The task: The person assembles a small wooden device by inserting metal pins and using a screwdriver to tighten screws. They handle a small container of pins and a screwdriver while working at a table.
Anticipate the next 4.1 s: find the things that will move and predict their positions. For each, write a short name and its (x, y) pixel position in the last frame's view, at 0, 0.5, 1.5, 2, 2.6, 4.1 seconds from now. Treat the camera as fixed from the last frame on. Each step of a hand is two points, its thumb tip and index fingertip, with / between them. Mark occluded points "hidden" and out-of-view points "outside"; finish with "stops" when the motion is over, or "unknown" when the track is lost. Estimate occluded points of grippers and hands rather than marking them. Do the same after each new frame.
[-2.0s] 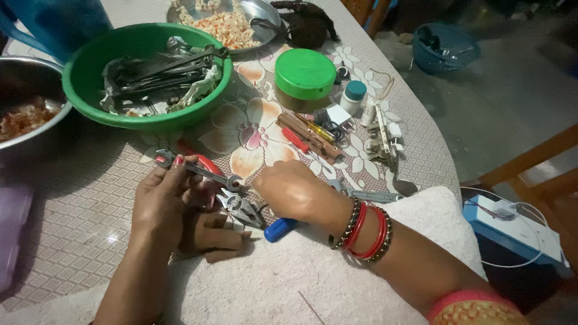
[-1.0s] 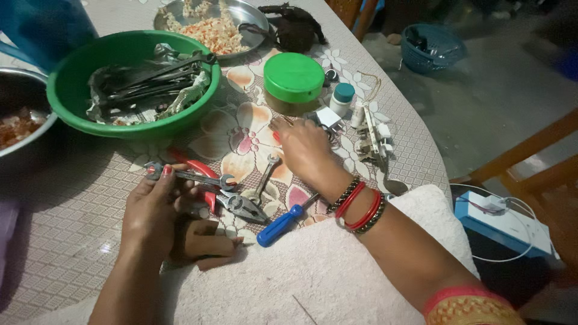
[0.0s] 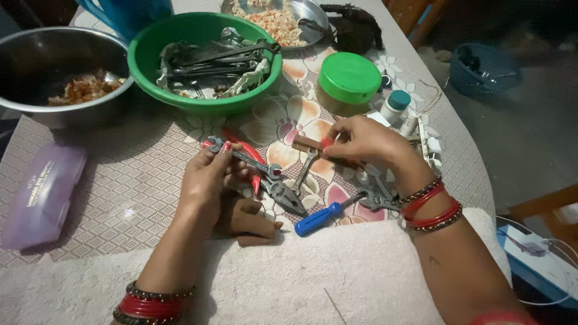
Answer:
brown door bolt latch: (325, 152) (326, 152) (170, 154) (166, 153) (189, 163) (175, 161)
silver double open-ended spanner: (244, 158) (246, 159) (221, 178) (199, 152) (196, 150) (190, 149)
small red screwdriver: (328, 143) (328, 184) stops
left hand: (229, 150)/(238, 149) (230, 147)/(239, 150) (230, 140)/(233, 153) (223, 135)/(232, 137) (221, 135)/(228, 147) (219, 137)/(221, 143)
right hand: (328, 156)/(332, 146) (346, 161)/(348, 152) (295, 142)/(294, 137) (287, 143)/(291, 129) (284, 161)/(282, 129) (271, 166)/(277, 139)

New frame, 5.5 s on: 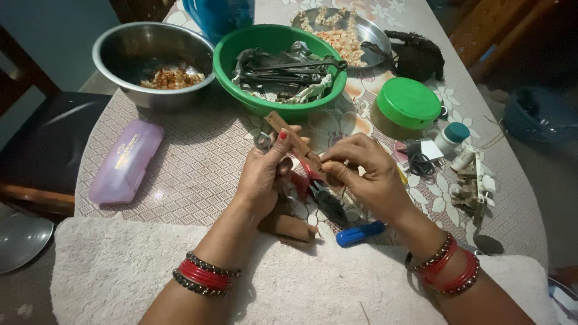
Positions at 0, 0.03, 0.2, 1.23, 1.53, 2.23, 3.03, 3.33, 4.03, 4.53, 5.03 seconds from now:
brown door bolt latch: (303, 151) (302, 151) (301, 148) (295, 163) (295, 166) (285, 162) (285, 162) (288, 163) (289, 165) (286, 165) (292, 166)
left hand: (286, 133)/(298, 132) (285, 133)/(298, 132) (285, 131)/(298, 128) (281, 131)/(313, 134) (281, 138)/(313, 142) (270, 132)/(298, 135) (267, 131)/(299, 137) (271, 131)/(301, 136) (273, 134)/(301, 141) (271, 132)/(299, 141) (277, 136)/(304, 147)
right hand: (326, 169)/(323, 158) (327, 169)/(324, 159) (325, 172)/(324, 160) (316, 178)/(310, 159) (307, 183)/(301, 164) (294, 195)/(294, 182) (296, 194)/(297, 181) (301, 189)/(302, 176) (296, 197)/(299, 184) (295, 196)/(295, 186) (298, 186)/(300, 178)

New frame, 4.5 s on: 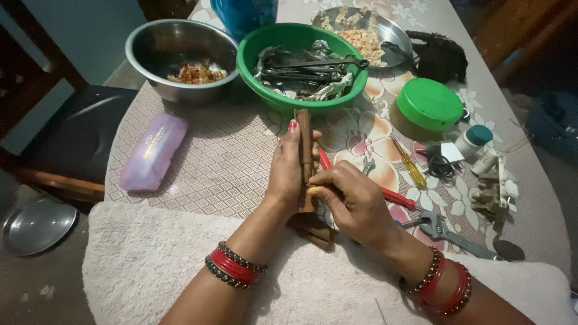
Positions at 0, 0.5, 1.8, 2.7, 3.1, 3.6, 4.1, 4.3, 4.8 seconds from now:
brown door bolt latch: (305, 161) (311, 162) (300, 161) (373, 141) (366, 162) (353, 178) stops
silver double open-ended spanner: hidden hidden hidden (302, 183) (303, 186) (288, 160) stops
small white bottle: (471, 143) (471, 143) (471, 143) (471, 143) (471, 143) (471, 143) (466, 136) (476, 123) (356, 170)
teal bottle cap: (480, 135) (480, 135) (480, 135) (480, 135) (480, 135) (480, 135) (474, 127) (488, 115) (373, 155)
left hand: (292, 128)/(318, 138) (297, 132)/(322, 144) (286, 119)/(312, 131) (298, 134)/(291, 128) (291, 138)/(291, 131) (296, 136)/(298, 130) (302, 138)/(304, 134) (306, 137)/(307, 132) (366, 188)/(359, 148)
right hand: (315, 191)/(315, 181) (318, 181)/(320, 174) (311, 188)/(314, 179) (405, 131)/(401, 119) (381, 139)/(376, 134) (425, 120)/(422, 111) (459, 133)/(478, 120) (461, 115)/(491, 109) (353, 162)/(368, 148)

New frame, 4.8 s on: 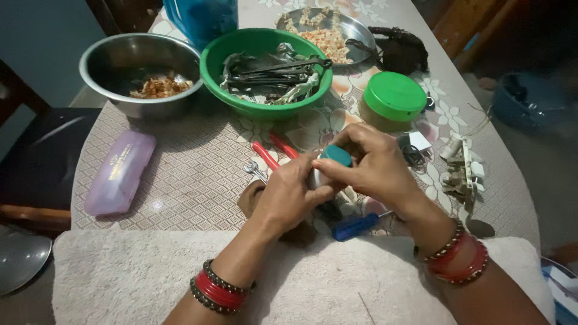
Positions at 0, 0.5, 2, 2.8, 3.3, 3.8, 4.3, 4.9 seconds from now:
small white bottle: (323, 173) (318, 171) (310, 162) (311, 163) (311, 161) (230, 139) (228, 146) (228, 146)
teal bottle cap: (337, 157) (333, 161) (357, 166) stops
small metal screw: hidden hidden hidden hidden (340, 148) (350, 134) (356, 129) (317, 149)
left hand: (336, 190)/(326, 150) (332, 188)/(321, 151) (316, 179)/(313, 142) (322, 181)/(314, 145) (319, 178)/(310, 144) (243, 152)/(224, 130) (246, 147)/(232, 113) (313, 159)/(315, 144)
right hand: (319, 166)/(334, 150) (333, 168)/(327, 143) (349, 152)/(349, 136) (326, 172)/(323, 156) (348, 147)/(348, 148) (358, 130)/(342, 134) (366, 128)/(351, 130) (329, 151)/(318, 154)

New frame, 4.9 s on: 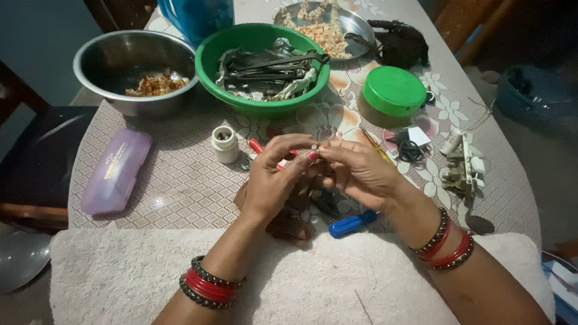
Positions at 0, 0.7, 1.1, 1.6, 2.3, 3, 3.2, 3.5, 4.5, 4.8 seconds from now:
brown door bolt latch: (303, 188) (303, 188) (318, 166) (318, 163) (318, 157) (313, 160) stops
small metal screw: (314, 147) (316, 158) (339, 136) (330, 140) (336, 122) (344, 117) (335, 122) (331, 129) stops
left hand: (310, 157)/(312, 142) (316, 165)/(311, 154) (321, 190)/(297, 169) (318, 186)/(294, 175) (323, 181)/(317, 165) (321, 176)/(320, 159) (323, 180)/(322, 158) (325, 182)/(324, 153) (324, 184)/(320, 156) (324, 184)/(319, 155)
right hand: (326, 148)/(315, 151) (320, 159)/(316, 152) (346, 139)/(342, 135) (337, 142)/(333, 142) (348, 121)/(342, 116) (351, 122)/(348, 114) (345, 127)/(342, 119) (341, 133)/(338, 126) (339, 136)/(339, 131) (340, 136)/(336, 126)

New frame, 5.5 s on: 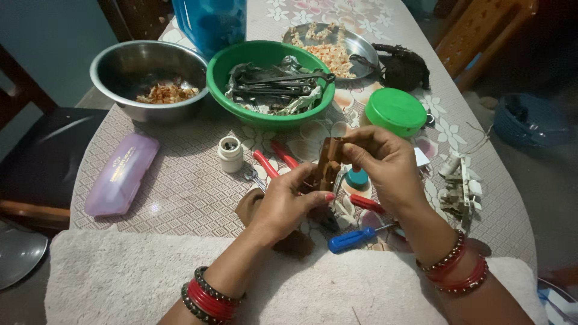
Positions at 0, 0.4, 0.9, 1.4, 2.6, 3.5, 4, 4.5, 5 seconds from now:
brown door bolt latch: (327, 177) (332, 185) (334, 185) (334, 187) (332, 188) (337, 179) (317, 164) (204, 110) (244, 118)
small white bottle: (231, 155) (231, 155) (231, 155) (231, 155) (231, 155) (231, 155) (231, 155) (237, 156) (303, 141)
left hand: (331, 197)/(329, 172) (333, 200)/(338, 178) (335, 201)/(340, 180) (336, 201)/(340, 183) (335, 200)/(339, 183) (320, 174)/(339, 182) (304, 163)/(323, 168) (185, 113)/(213, 100) (230, 123)/(254, 117)
right hand: (349, 146)/(346, 137) (350, 146)/(342, 140) (354, 142)/(343, 151) (359, 136)/(339, 140) (350, 146)/(338, 147) (358, 141)/(356, 134) (355, 140)/(345, 134) (240, 160)/(238, 132) (300, 141)/(306, 115)

